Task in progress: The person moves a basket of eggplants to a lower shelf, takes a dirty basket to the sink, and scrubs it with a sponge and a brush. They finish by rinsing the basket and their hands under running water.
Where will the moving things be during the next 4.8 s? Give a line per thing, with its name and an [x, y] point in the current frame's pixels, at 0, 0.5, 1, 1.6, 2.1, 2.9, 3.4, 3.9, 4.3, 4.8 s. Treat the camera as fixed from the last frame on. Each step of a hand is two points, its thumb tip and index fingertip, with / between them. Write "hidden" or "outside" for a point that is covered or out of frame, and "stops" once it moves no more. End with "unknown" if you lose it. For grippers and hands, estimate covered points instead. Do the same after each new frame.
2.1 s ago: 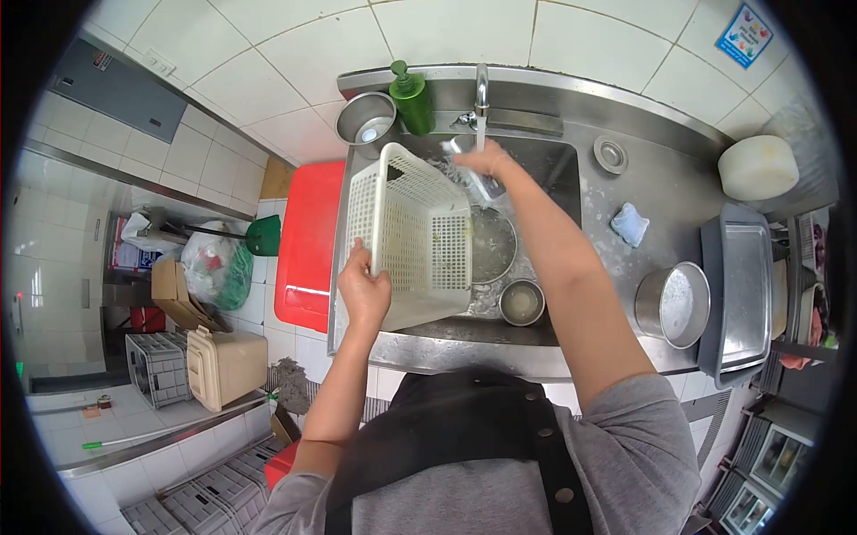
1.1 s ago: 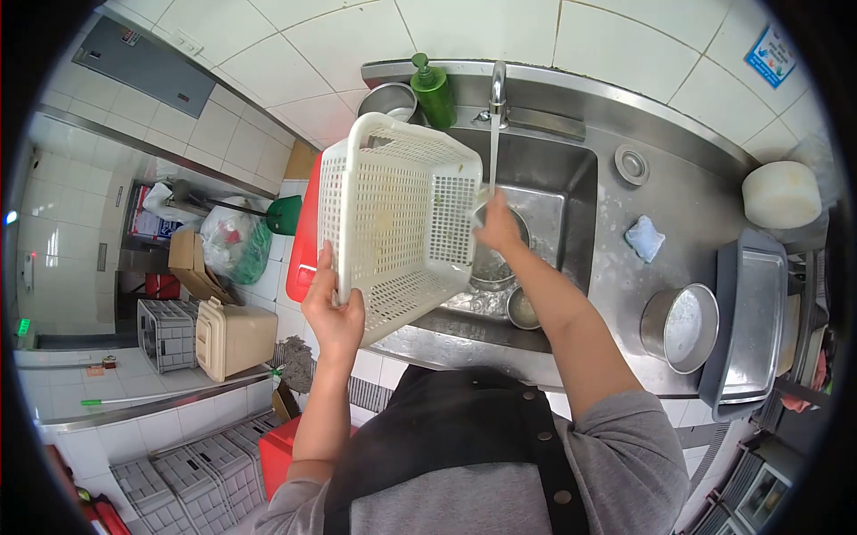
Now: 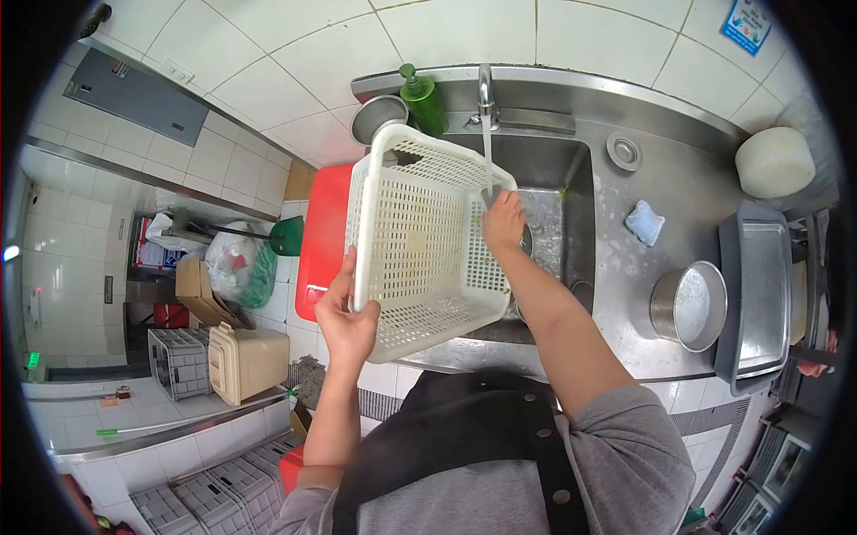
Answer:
white perforated plastic basket: [426, 243] [405, 216] [456, 205] [576, 248] [531, 233] [468, 220] [492, 204] [516, 216] [497, 219] [486, 214]
scrub brush with grey handle: [493, 203] [531, 261] [552, 209] [632, 299] [594, 256] [467, 175] [576, 183] [582, 212] [554, 198] [520, 171]
left hand: [371, 303]/[374, 278] [350, 268]/[348, 262] [360, 245]/[356, 249] [514, 176]/[508, 170] [456, 228]/[456, 219] [424, 188]/[426, 176] [455, 184]/[464, 173] [514, 189]/[546, 172] [486, 205]/[505, 171] [449, 185]/[472, 152]
right hand: [499, 207]/[504, 198] [523, 261]/[538, 241] [543, 210]/[555, 190] [614, 319]/[641, 281] [586, 272]/[598, 237] [488, 190]/[471, 164] [560, 201]/[570, 166] [563, 222]/[591, 206] [539, 210]/[563, 193] [515, 183]/[523, 146]

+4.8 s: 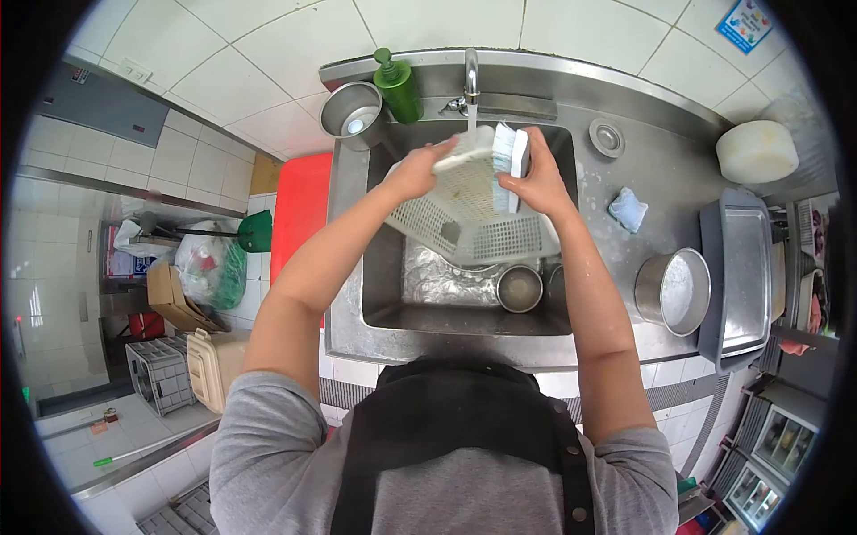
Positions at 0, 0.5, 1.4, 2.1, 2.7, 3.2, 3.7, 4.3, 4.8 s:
white perforated plastic basket: [471, 207] [430, 224] [403, 230] [400, 223] [406, 223] [396, 226] [399, 221] [416, 215] [464, 214]
scrub brush with grey handle: [510, 163] [501, 215] [385, 234] [436, 176] [355, 234] [355, 193] [470, 179] [473, 182] [497, 165]
left hand: [429, 176]/[453, 141] [350, 233]/[353, 215] [322, 243]/[323, 231] [322, 236]/[325, 225] [323, 223]/[325, 211] [318, 223]/[321, 211] [323, 218]/[327, 205] [329, 215]/[336, 205] [420, 172]/[425, 151]
right hand: [504, 177]/[513, 137] [491, 211]/[513, 186] [387, 250]/[389, 215] [426, 185]/[447, 177] [367, 247]/[364, 225] [357, 209]/[363, 188] [453, 187]/[479, 180] [458, 173]/[478, 168] [486, 161]/[495, 149]

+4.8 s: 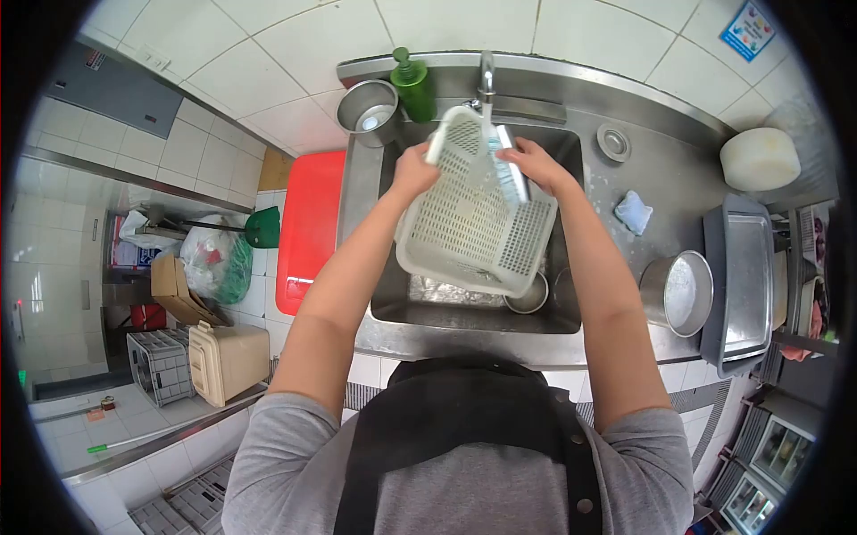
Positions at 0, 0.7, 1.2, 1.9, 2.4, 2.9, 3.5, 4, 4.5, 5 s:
white perforated plastic basket: [475, 211] [514, 196] [471, 215] [560, 213] [584, 220] [584, 220] [569, 210] [569, 220] [579, 231] [578, 233]
scrub brush with grey handle: [509, 165] [563, 282] [556, 216] [632, 230] [650, 235] [651, 231] [626, 209] [627, 219] [640, 230] [640, 234]
left hand: [434, 169]/[440, 148] [492, 151]/[526, 130] [380, 238]/[382, 214] [471, 218]/[457, 204] [488, 186]/[462, 177] [498, 202]/[498, 194] [482, 198]/[480, 196] [471, 183]/[469, 183] [478, 185]/[476, 183] [477, 188]/[477, 188]
right hand: [499, 160]/[507, 149] [565, 270]/[561, 268] [552, 214]/[563, 204] [626, 255]/[647, 228] [635, 259]/[661, 237] [635, 256]/[660, 233] [610, 234]/[636, 211] [609, 243]/[630, 215] [620, 250]/[644, 221] [621, 253]/[645, 225]

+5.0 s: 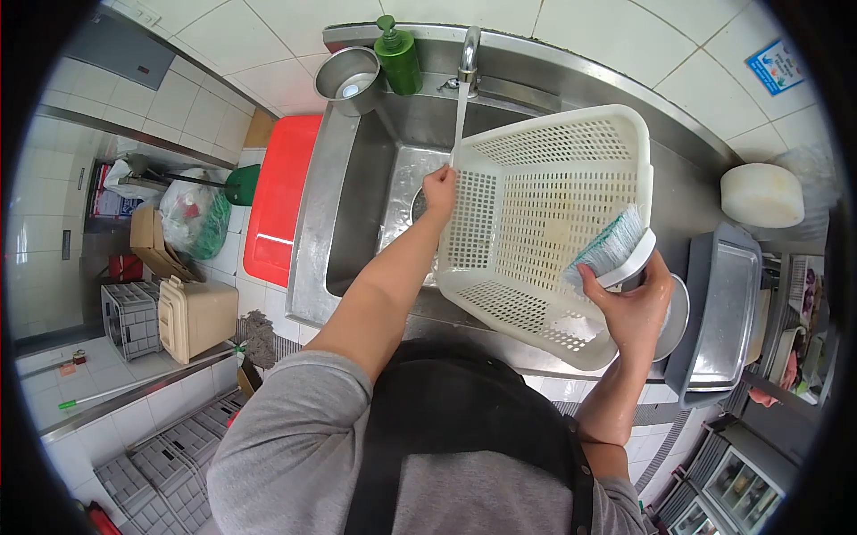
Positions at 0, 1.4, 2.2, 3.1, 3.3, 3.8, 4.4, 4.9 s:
white perforated plastic basket: [549, 234] [548, 234] [549, 233] [548, 218] [554, 213] [565, 214] [574, 227] [411, 204]
scrub brush with grey handle: [613, 251] [619, 260] [618, 264] [620, 255] [632, 247] [631, 238] [667, 257] [548, 188]
left hand: [453, 170]/[454, 169] [448, 172]/[449, 164] [441, 168]/[446, 164] [486, 238]/[489, 222] [487, 227]/[484, 225] [473, 155]/[469, 159] [459, 166]/[478, 184] [309, 212]/[309, 198]
right hand: [587, 270]/[621, 242] [592, 277]/[624, 249] [589, 281]/[623, 250] [586, 275]/[619, 248] [597, 267]/[631, 240] [597, 262]/[631, 235] [649, 266]/[675, 242] [548, 174]/[552, 171]

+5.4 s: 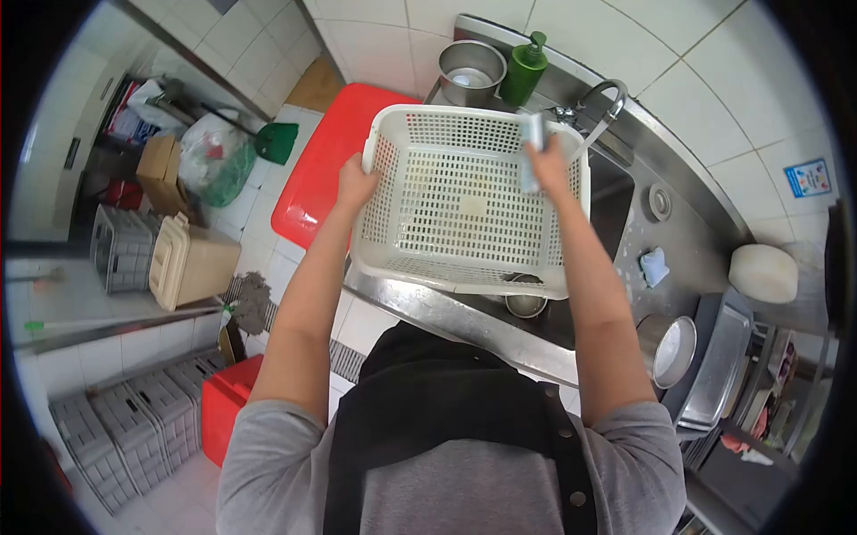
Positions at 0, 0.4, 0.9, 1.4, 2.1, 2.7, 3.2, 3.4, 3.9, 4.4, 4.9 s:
white perforated plastic basket: [471, 202] [467, 197] [462, 193] [469, 191] [477, 189] stops
scrub brush with grey handle: [534, 151] [414, 204] [452, 206] [470, 209] [525, 200] [527, 204] [543, 181] [608, 189] [535, 157] stops
left hand: [375, 173]/[370, 164] [383, 160]/[378, 152] [381, 157]/[378, 152] [389, 159]/[387, 151] [386, 161]/[381, 153] [385, 159]/[382, 152] [386, 161]/[380, 154] [386, 160]/[381, 152] [388, 163]/[386, 153] stops
right hand: [526, 143]/[547, 134] [414, 212]/[427, 191] [446, 222]/[462, 202] [462, 222]/[484, 210] [511, 205]/[545, 190] [513, 211]/[545, 194] [528, 183]/[562, 172] [609, 175]/[624, 188] [525, 164]/[547, 155] [515, 162]/[533, 165] [520, 161]/[537, 167]

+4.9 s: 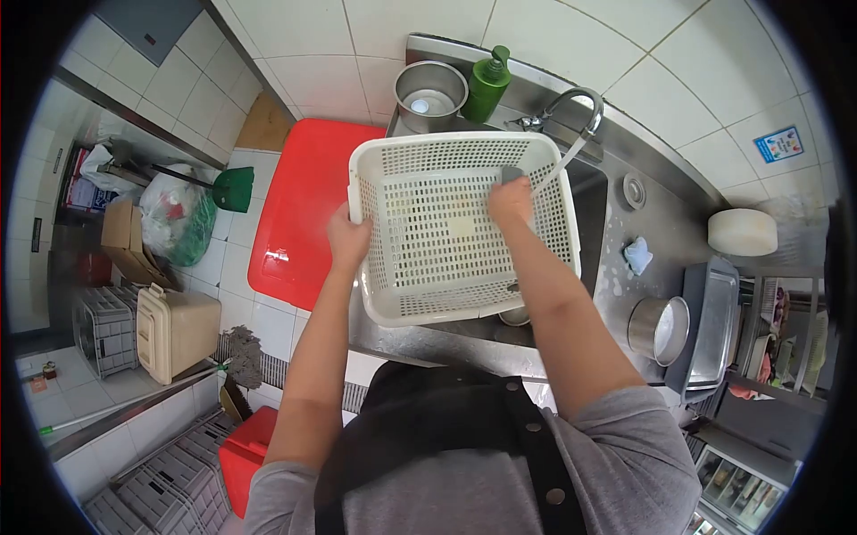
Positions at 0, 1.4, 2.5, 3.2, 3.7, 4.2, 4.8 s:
white perforated plastic basket: [462, 226] [469, 233] [476, 233] [466, 237] [540, 242] [567, 212] [473, 243]
scrub brush with grey handle: [510, 181] [452, 148] [501, 204] [447, 258] [613, 312] [634, 323] [639, 310]
left hand: [366, 218]/[362, 209] [380, 222]/[376, 211] [381, 225]/[374, 214] [373, 235]/[367, 222] [540, 201]/[553, 189] [557, 167]/[559, 162] [399, 288]/[391, 254]
right hand: [495, 182]/[513, 185] [445, 152]/[464, 128] [492, 215]/[508, 203] [441, 273]/[453, 249] [615, 299]/[619, 295] [623, 329]/[643, 320] [549, 205]/[543, 199]

